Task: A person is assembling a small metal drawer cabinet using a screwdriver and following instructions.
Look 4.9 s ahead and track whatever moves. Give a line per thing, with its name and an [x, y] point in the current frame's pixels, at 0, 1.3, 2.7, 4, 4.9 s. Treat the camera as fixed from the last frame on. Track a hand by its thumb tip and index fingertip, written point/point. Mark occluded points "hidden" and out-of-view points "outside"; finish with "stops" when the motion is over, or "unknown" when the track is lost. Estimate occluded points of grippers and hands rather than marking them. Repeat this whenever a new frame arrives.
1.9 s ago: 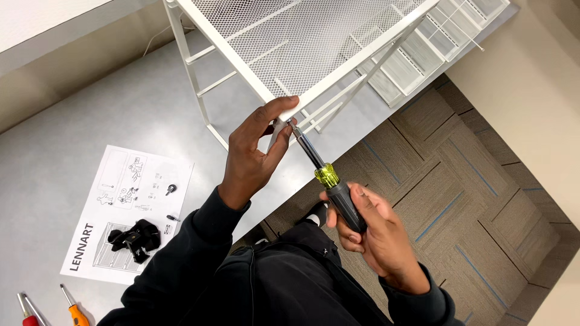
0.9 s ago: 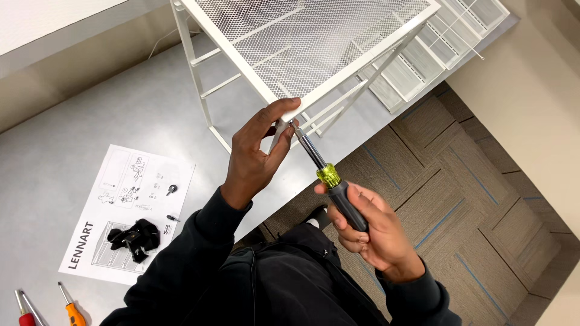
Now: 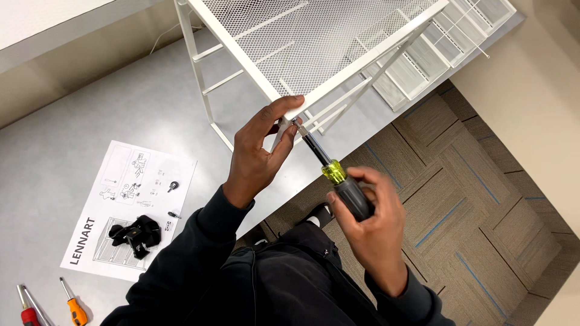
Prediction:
screwdriver with black and yellow-green handle: [334, 173] [307, 202] [269, 219] [313, 206] [412, 191]
small metal screw: hidden hidden hidden [271, 186] [366, 167]
left hand: [291, 126]/[299, 102] [240, 163]/[234, 140] [142, 195]/[138, 195] [265, 186]/[267, 184] [364, 167]/[364, 166]
right hand: [327, 199]/[346, 173] [307, 218]/[306, 203] [275, 228]/[275, 218] [318, 217]/[313, 204] [418, 203]/[410, 188]

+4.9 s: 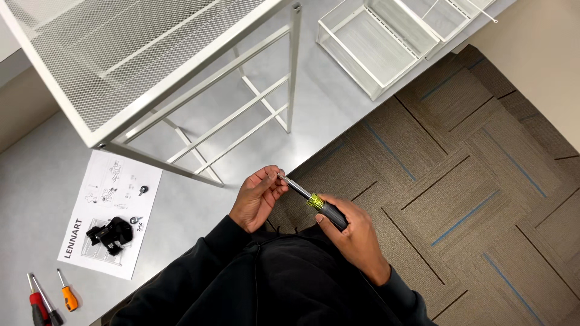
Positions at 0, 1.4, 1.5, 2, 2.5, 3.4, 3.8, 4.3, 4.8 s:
screwdriver with black and yellow-green handle: [316, 202] [374, 164] [369, 158] [344, 122] [345, 103] [387, 89] [374, 83] [367, 76] [366, 79]
small metal screw: [279, 174] [331, 134] [329, 128] [311, 94] [310, 78] [348, 69] [343, 69] [339, 44] [337, 43]
left hand: [275, 174]/[279, 173] [328, 129]/[331, 130] [326, 123]/[329, 123] [305, 87]/[310, 91] [306, 73]/[311, 74] [342, 73]/[345, 70] [333, 66]/[325, 62] [311, 44]/[285, 23] [299, 34]/[281, 3]
right hand: [318, 216]/[317, 198] [377, 172]/[374, 157] [374, 166]/[372, 152] [350, 125]/[343, 119] [341, 111]/[337, 80] [376, 87]/[357, 60] [366, 84]/[344, 56] [363, 73]/[340, 44] [362, 71]/[339, 45]

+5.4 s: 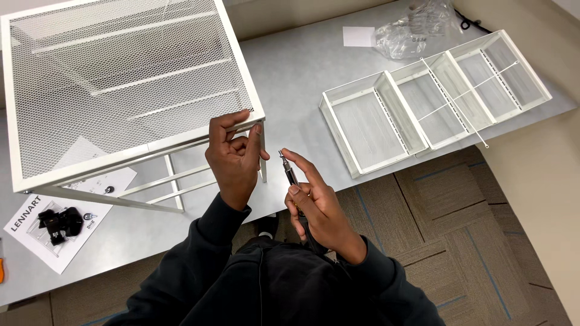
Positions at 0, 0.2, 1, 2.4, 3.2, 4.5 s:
screwdriver with black and yellow-green handle: [297, 197] [296, 194] [278, 183] [278, 178] [285, 172] [285, 176]
small metal screw: [281, 154] [279, 150] [261, 125] [264, 118] stops
left hand: [254, 127]/[243, 120] [251, 126]/[242, 119] [251, 130]/[244, 116] [266, 131]/[250, 110] [264, 134]/[254, 111] [252, 134]/[254, 114]
right hand: [295, 186]/[284, 152] [294, 183]/[282, 149] [270, 158]/[264, 122] [267, 158]/[273, 134] [279, 201]/[293, 177] [294, 188]/[292, 204]

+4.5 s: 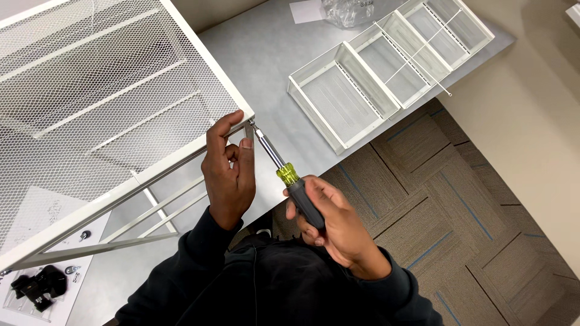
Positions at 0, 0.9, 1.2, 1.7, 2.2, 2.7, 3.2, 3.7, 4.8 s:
right hand: [301, 185]/[302, 201] [298, 196]/[300, 192] [309, 181]/[297, 198] [302, 188]/[303, 191] [294, 199]/[303, 194] [298, 190]/[300, 193] [311, 176]/[283, 193] [297, 187]/[297, 190] [302, 176]/[277, 186]

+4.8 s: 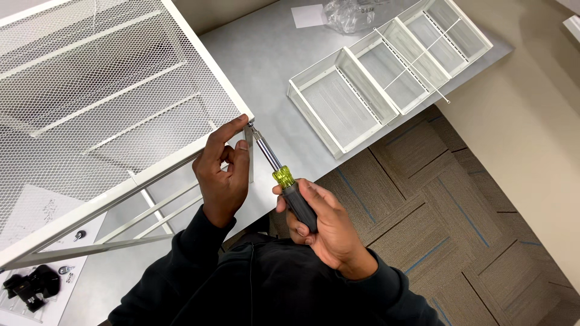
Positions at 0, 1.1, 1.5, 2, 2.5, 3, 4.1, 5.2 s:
right hand: [300, 183]/[275, 192] [289, 195]/[300, 188] [289, 194]/[298, 197] [286, 196]/[296, 196] [288, 198]/[295, 196] [290, 192]/[296, 195] [300, 178]/[283, 194] [292, 187]/[295, 197]

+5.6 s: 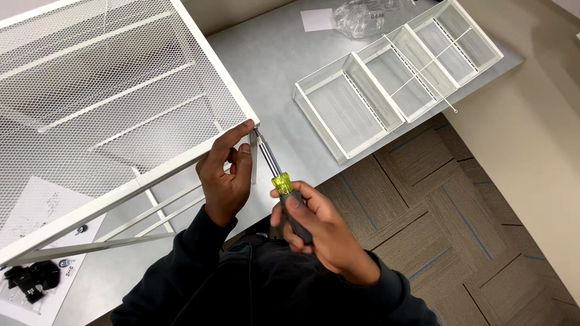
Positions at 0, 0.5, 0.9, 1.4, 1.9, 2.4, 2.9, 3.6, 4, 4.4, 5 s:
screwdriver with black and yellow-green handle: [283, 185] [293, 178] [287, 182] [296, 184] [313, 203] [300, 125] outside outside outside outside [205, 21]
white metal cabinet frame with mesh top: [111, 116] [111, 116] [111, 116] [111, 116] [111, 116] [111, 116] [107, 113] [119, 111] [125, 110] [122, 118] [103, 91]
left hand: [242, 147]/[249, 128] [243, 148]/[249, 129] [241, 146]/[248, 129] [258, 151]/[257, 125] [252, 185]/[227, 163] [170, 206]/[158, 188] [177, 186]/[159, 178] [167, 167]/[177, 160] [179, 163]/[190, 166] [170, 165]/[183, 166] outside
right hand: [289, 199]/[283, 196] [285, 200]/[292, 176] [288, 198]/[284, 177] [295, 196]/[278, 190] [309, 216]/[301, 214] [297, 123]/[293, 140] outside [45, 23]/[92, 14] [55, 22]/[90, 21] [55, 25]/[90, 20] [157, 10]/[184, 20]

